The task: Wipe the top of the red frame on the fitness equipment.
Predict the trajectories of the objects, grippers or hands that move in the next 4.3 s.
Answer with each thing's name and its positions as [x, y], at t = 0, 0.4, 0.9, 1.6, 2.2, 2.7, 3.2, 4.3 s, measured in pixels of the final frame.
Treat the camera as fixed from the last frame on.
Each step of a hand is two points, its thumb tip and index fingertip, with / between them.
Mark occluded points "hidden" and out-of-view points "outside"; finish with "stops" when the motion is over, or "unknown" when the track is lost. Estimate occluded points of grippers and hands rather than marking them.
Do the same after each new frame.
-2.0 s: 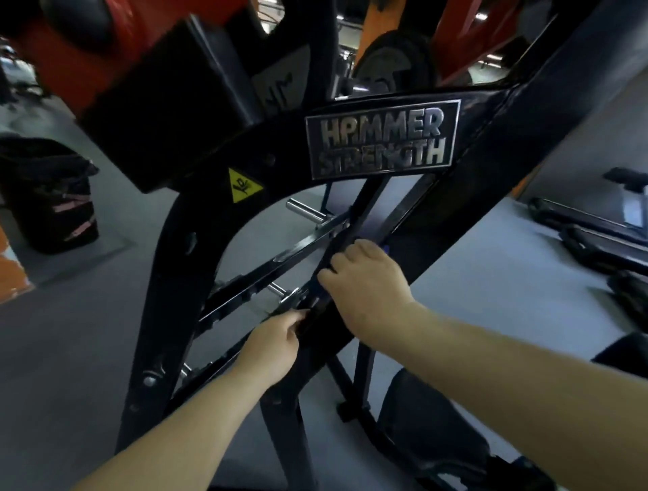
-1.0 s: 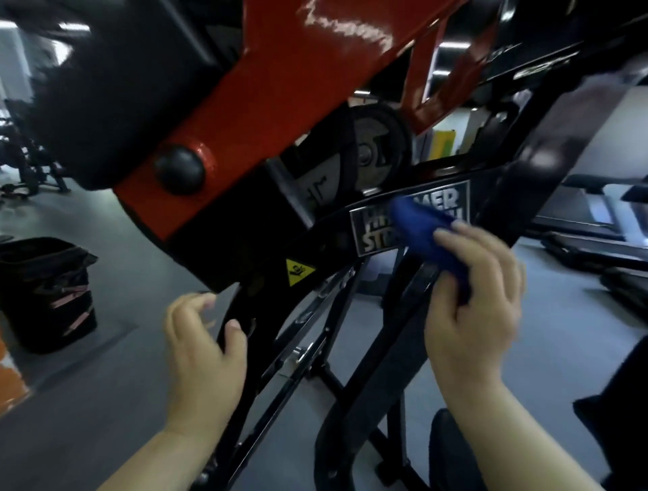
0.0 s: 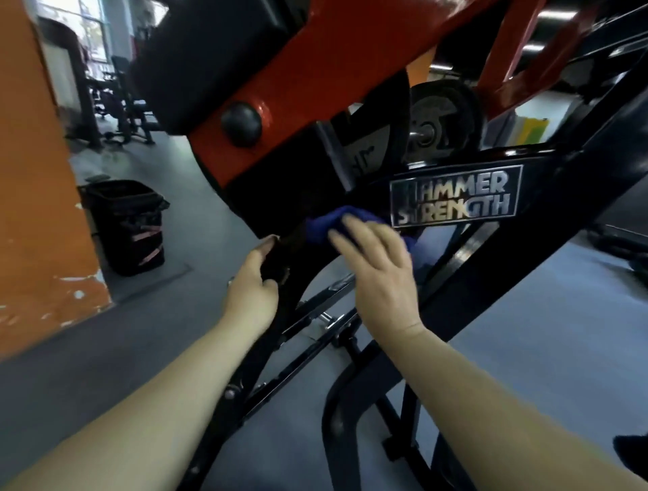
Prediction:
blue cleaning cloth: [344, 225] [300, 270] [274, 282] [245, 301] [262, 250] [321, 285] [291, 319] [330, 358]
left hand: [266, 282]/[277, 236] [250, 309]/[264, 270] [225, 309]/[250, 280] [211, 349]/[238, 320] [208, 348]/[229, 331] [236, 317]/[259, 280] [234, 339]/[250, 287] [319, 368]/[314, 346]
right hand: [372, 258]/[348, 227] [317, 298]/[292, 273] [294, 307]/[268, 283] [260, 328]/[245, 305] [256, 279]/[256, 265] [324, 286]/[346, 265] [295, 316]/[309, 291] [344, 371]/[343, 350]

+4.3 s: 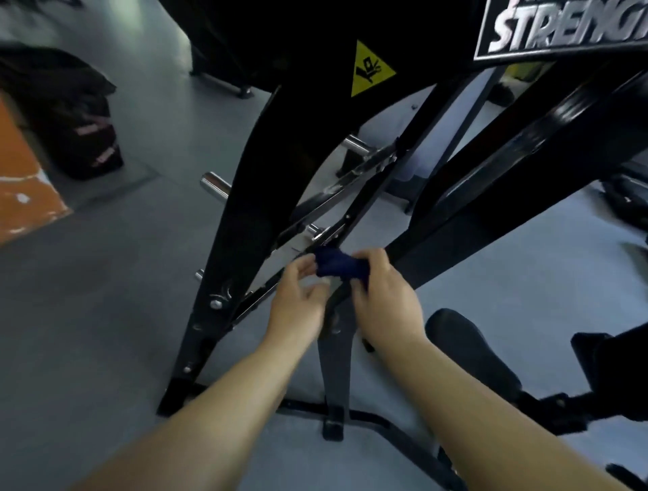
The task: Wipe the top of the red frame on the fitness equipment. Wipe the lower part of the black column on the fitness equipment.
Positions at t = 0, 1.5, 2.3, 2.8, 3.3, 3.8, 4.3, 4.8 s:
blue cleaning cloth: [340, 265] [350, 285] [321, 353] [315, 336] [324, 329] [412, 268] [429, 277] [400, 291]
left hand: [328, 276]/[321, 251] [340, 291]/[352, 266] [316, 343]/[324, 326] [311, 334]/[314, 320] [330, 339]/[341, 332] [387, 284]/[420, 270] [400, 292]/[436, 276] [372, 308]/[404, 294]
right hand: [357, 279]/[357, 256] [400, 276]/[416, 257] [359, 338]/[351, 319] [356, 334]/[348, 324] [357, 333]/[347, 325] [356, 331]/[347, 331] [390, 295]/[377, 282] [384, 302]/[379, 287]

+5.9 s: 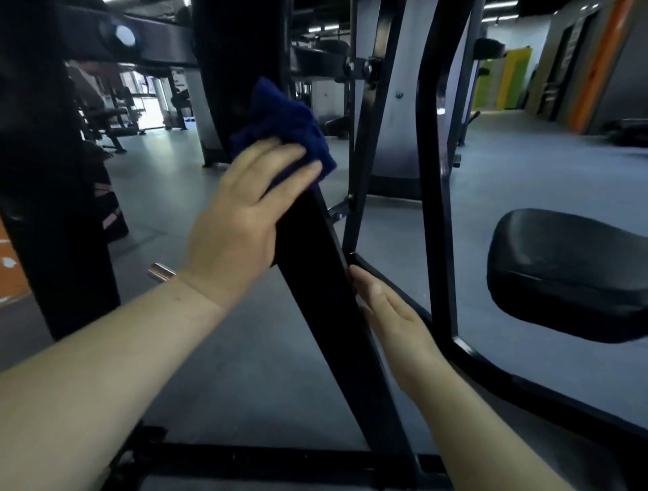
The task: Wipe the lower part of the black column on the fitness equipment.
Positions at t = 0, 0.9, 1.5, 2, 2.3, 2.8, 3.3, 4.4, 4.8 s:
blue cleaning cloth: [283, 130] [388, 362] [415, 402] [397, 404] [408, 445] [371, 415] [340, 384] [289, 314] [301, 368]
left hand: [276, 189]/[300, 163] [369, 389]/[394, 380] [399, 394]/[406, 378] [384, 418]/[392, 386] [382, 430]/[396, 397] [345, 428]/[366, 385] [309, 394]/[329, 356] [280, 377]/[290, 345] [281, 414]/[289, 391]
right hand: [369, 282]/[349, 267] [422, 367]/[398, 362] [420, 373]/[398, 364] [401, 401]/[393, 388] [417, 440]/[410, 428] [380, 423]/[375, 419] [351, 399]/[341, 387] [311, 332]/[301, 318] [329, 397]/[331, 373]

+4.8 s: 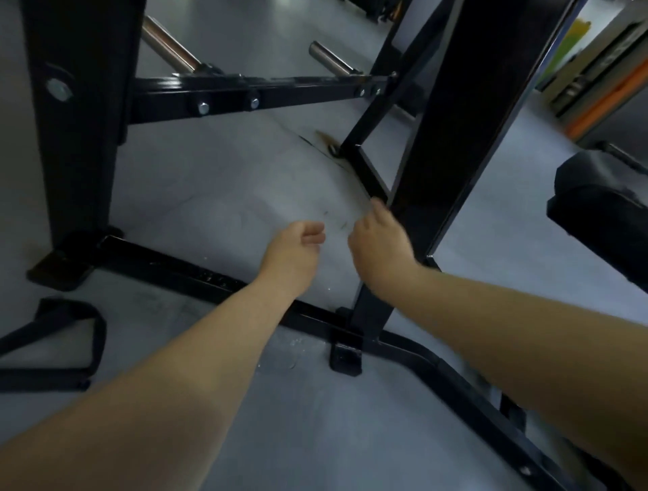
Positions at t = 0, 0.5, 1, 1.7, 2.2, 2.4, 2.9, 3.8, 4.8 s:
blue cleaning cloth: [344, 211] [315, 269] [295, 307] [264, 302] [262, 287] [178, 258] [139, 242] [299, 298] [270, 129]
left hand: [311, 247]/[321, 229] [265, 326]/[282, 296] [251, 325]/[264, 286] [284, 318]/[300, 293] [250, 310]/[274, 283] [168, 269]/[178, 252] [128, 261]/[147, 231] [296, 307]/[310, 295] [287, 102]/[281, 96]
right hand: [361, 250]/[365, 231] [344, 315]/[342, 303] [290, 316]/[299, 297] [302, 319]/[308, 292] [265, 327]/[279, 293] [243, 323]/[246, 285] [234, 335]/[240, 282] [312, 349]/[325, 321] [280, 115]/[287, 72]

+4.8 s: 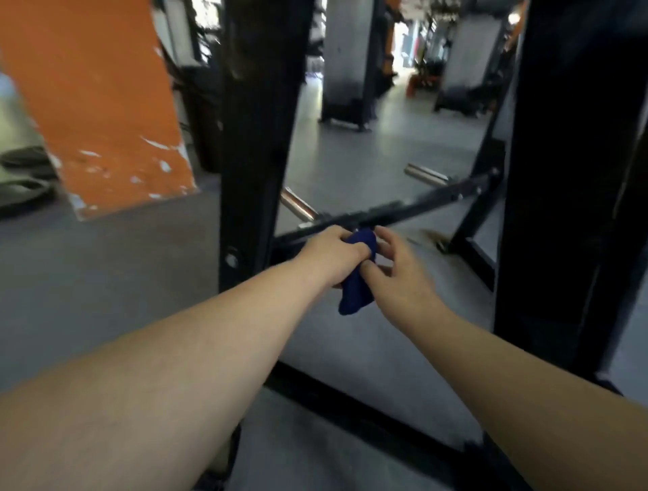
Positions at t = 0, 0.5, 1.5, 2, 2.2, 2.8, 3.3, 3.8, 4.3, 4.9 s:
blue cleaning cloth: [358, 269] outside outside outside outside [224, 23] outside [227, 97] [219, 204] [217, 238]
left hand: [370, 248]/[366, 243] outside outside outside outside [226, 16]/[243, 17] [226, 176]/[222, 134] [207, 211]/[220, 189] [208, 224]/[219, 207] [203, 253]/[218, 240]
right hand: [364, 260]/[369, 227] outside unknown

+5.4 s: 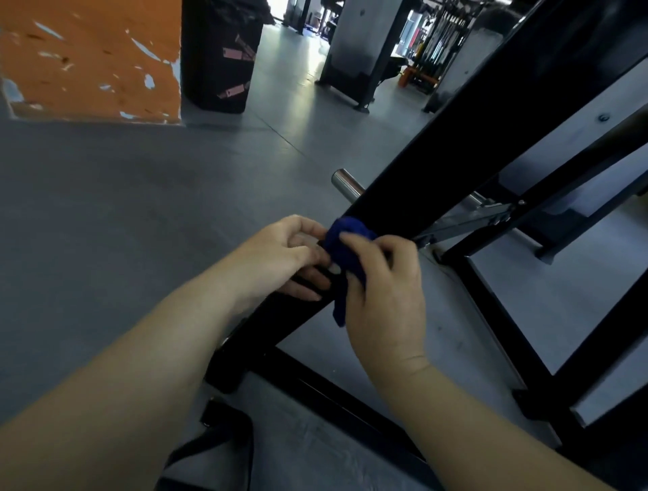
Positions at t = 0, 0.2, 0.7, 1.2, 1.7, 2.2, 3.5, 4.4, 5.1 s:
blue cleaning cloth: [348, 251] [334, 221] [311, 272] [292, 303] [266, 335] [229, 360] [291, 379] [260, 395] hidden
left hand: [326, 248]/[331, 239] [340, 234]/[332, 210] [301, 284]/[308, 269] [282, 317]/[293, 309] [249, 344]/[262, 333] [223, 368]/[226, 354] [281, 390]/[286, 367] [253, 385]/[265, 373] [238, 341]/[246, 340]
right hand: [351, 275]/[352, 234] [342, 275]/[351, 218] [381, 302]/[382, 270] [311, 331]/[322, 309] [294, 342]/[308, 313] [295, 339]/[302, 321] [306, 420]/[312, 391] [305, 398]/[307, 370] [278, 410]/[283, 361]

